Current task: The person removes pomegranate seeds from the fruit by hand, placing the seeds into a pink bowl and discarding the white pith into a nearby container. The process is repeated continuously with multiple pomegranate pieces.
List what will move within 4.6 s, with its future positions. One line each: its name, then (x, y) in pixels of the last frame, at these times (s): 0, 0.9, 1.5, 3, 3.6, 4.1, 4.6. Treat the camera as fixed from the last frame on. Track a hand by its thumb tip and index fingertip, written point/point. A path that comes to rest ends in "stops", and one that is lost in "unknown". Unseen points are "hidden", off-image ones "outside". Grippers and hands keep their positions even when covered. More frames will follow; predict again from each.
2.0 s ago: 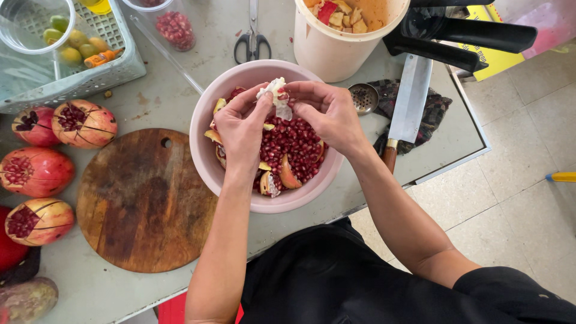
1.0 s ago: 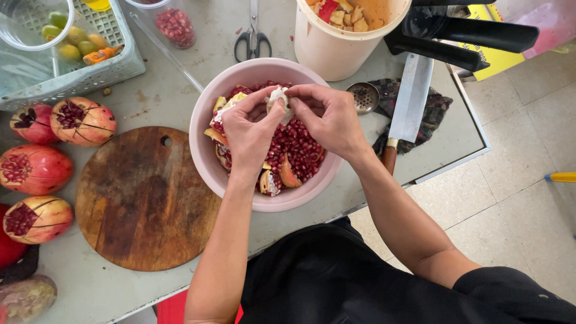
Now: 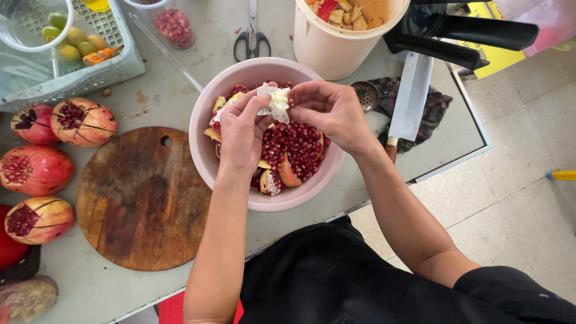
white pomegranate pith with membrane: (275, 100) (287, 94) (287, 90) (297, 87) hidden hidden hidden
small pomegranate chunk with rind: hidden hidden hidden hidden hidden (255, 135) (250, 119)
left hand: (263, 96)/(271, 85) (278, 95)/(284, 100) (280, 100)/(285, 94) (274, 121)/(282, 93) (261, 91)/(270, 79) (228, 93)/(233, 86) (229, 108)/(228, 99)
right hand: (295, 111)/(290, 96) (297, 98)/(292, 89) (294, 99)/(287, 84) (304, 93)/(295, 73) (337, 17)/(332, 9) (271, 131)/(271, 119) (268, 111)/(268, 101)

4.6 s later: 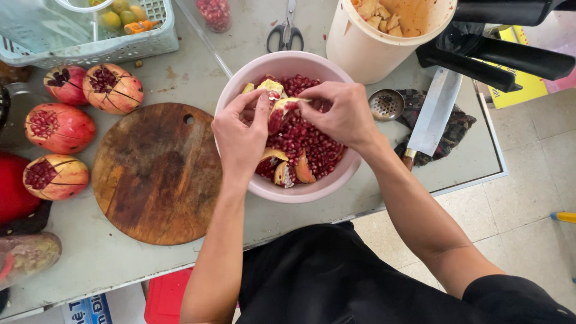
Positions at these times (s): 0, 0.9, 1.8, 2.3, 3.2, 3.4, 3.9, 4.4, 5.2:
small pomegranate chunk with rind: (283, 110) (292, 101) (304, 99) (302, 94) (300, 89) (300, 87) hidden hidden hidden
long pomegranate wedge with yellow rind: (271, 89) (271, 89) (271, 89) (271, 89) (271, 89) (271, 89) (271, 89) (304, 96) (316, 85)
left hand: (265, 95)/(264, 87) (293, 86)/(289, 100) (295, 79)/(295, 100) (284, 77)/(286, 93) (287, 76)/(290, 88) (283, 72)/(284, 83) (270, 66)/(286, 83) (271, 68)/(296, 96) (276, 57)/(295, 95)
right hand: (301, 104)/(302, 95) (314, 110)/(303, 96) (313, 106)/(313, 90) (314, 103)/(311, 87) (314, 97)/(312, 88) (317, 102)/(315, 97) (412, 15)/(418, 3) (313, 105)/(312, 93) (318, 84)/(318, 74)

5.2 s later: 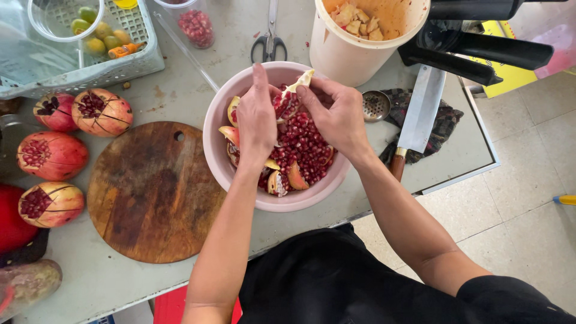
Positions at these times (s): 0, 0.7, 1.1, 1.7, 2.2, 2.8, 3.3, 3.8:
long pomegranate wedge with yellow rind: (292, 93) (290, 87) (288, 91) (296, 96) (302, 87) (313, 88) (303, 90) (304, 81)
left hand: (254, 66)/(278, 101) (274, 72)/(285, 90) (264, 76)/(281, 94) (272, 72)/(280, 90) (303, 99)/(294, 85) (288, 100)/(297, 93) (280, 96)/(294, 88) (283, 92)/(286, 84)
right hand: (299, 89)/(298, 79) (295, 91)/(293, 84) (297, 91)/(290, 88) (302, 103)/(301, 84) (310, 95)/(307, 81) (319, 91)/(320, 74) (317, 92)/(309, 80) (308, 98)/(319, 70)

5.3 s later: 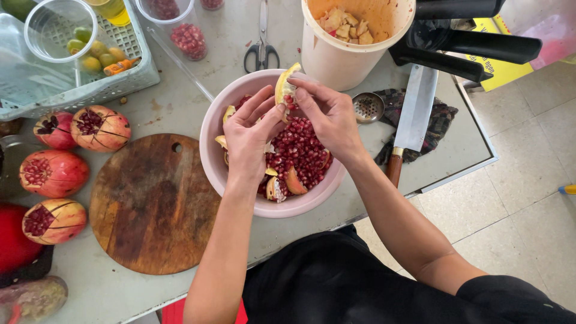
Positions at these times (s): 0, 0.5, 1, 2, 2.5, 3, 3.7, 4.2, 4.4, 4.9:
long pomegranate wedge with yellow rind: (285, 88) (283, 92) (272, 88) (260, 82) (258, 103) (255, 103) (256, 98) (269, 108) (285, 109) (287, 83)
left hand: (279, 108)/(271, 86) (275, 105)/(273, 89) (265, 102)/(261, 86) (267, 102)/(250, 74) (271, 102)/(265, 88) (256, 98)/(259, 93) (249, 74)/(266, 87) (245, 74)/(269, 81) (265, 82)/(288, 81) (279, 73)/(284, 100)
right hand: (298, 97)/(290, 81) (301, 97)/(289, 83) (301, 107)/(291, 92) (291, 107)/(288, 94) (293, 109)/(289, 89) (286, 113)/(282, 97) (282, 115)/(274, 98) (354, 34)/(355, 3) (298, 99)/(296, 88) (292, 95)/(291, 89)

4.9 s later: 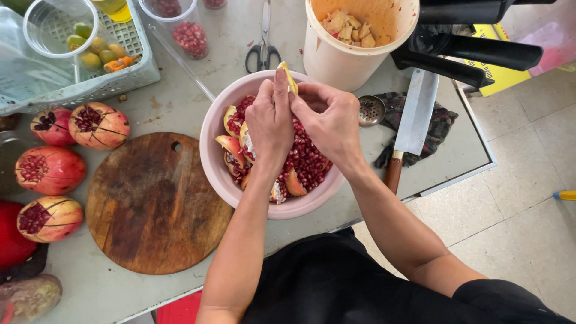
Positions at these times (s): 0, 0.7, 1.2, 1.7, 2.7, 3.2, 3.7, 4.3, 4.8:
long pomegranate wedge with yellow rind: (288, 84) (295, 91) (357, 10) hidden hidden hidden hidden hidden hidden
small pith piece with red seeds: hidden hidden (282, 108) (291, 96) (287, 96) (290, 101) (292, 104) (283, 110) (280, 108)
left hand: (280, 74)/(284, 100) (275, 88)/(282, 103) (268, 90)/(299, 103) (276, 93)/(292, 99) (284, 101)/(286, 89) (284, 100)/(288, 95) (284, 103)/(289, 96) (277, 103)/(284, 104) (272, 102)/(278, 99)
right hand: (293, 96)/(292, 90) (302, 94)/(298, 87) (369, 4)/outside (295, 109)/(295, 87) (305, 94)/(295, 92) (296, 99)/(295, 91) (302, 99)/(294, 91) (306, 100)/(292, 96) (307, 106)/(297, 96)

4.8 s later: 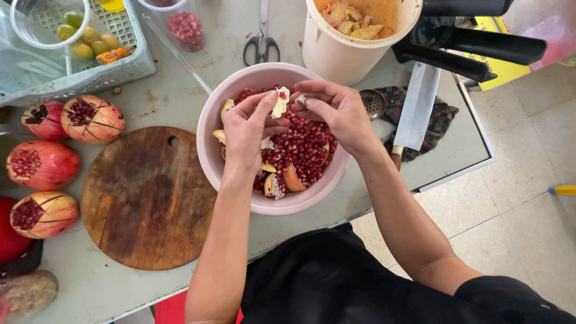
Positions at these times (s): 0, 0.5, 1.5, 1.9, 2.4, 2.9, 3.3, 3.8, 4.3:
small pith piece with red seeds: (281, 102) (283, 100) (283, 98) (265, 94) (263, 99) (262, 99) (260, 101) (255, 99) (250, 99)
left hand: (273, 96)/(279, 92) (273, 93)/(283, 89) (271, 93)/(279, 86) (254, 90)/(262, 87) (251, 95)/(260, 91) (249, 96)/(258, 92) (248, 97)/(257, 92) (242, 96)/(254, 91) (236, 97)/(248, 91)
right hand: (308, 100)/(299, 89) (300, 96)/(299, 74) (301, 97)/(293, 83) (299, 108)/(289, 106) (281, 158)/(271, 145) (286, 159)/(283, 147) (282, 153)/(279, 144) (280, 146)/(278, 143) (270, 162)/(267, 155)

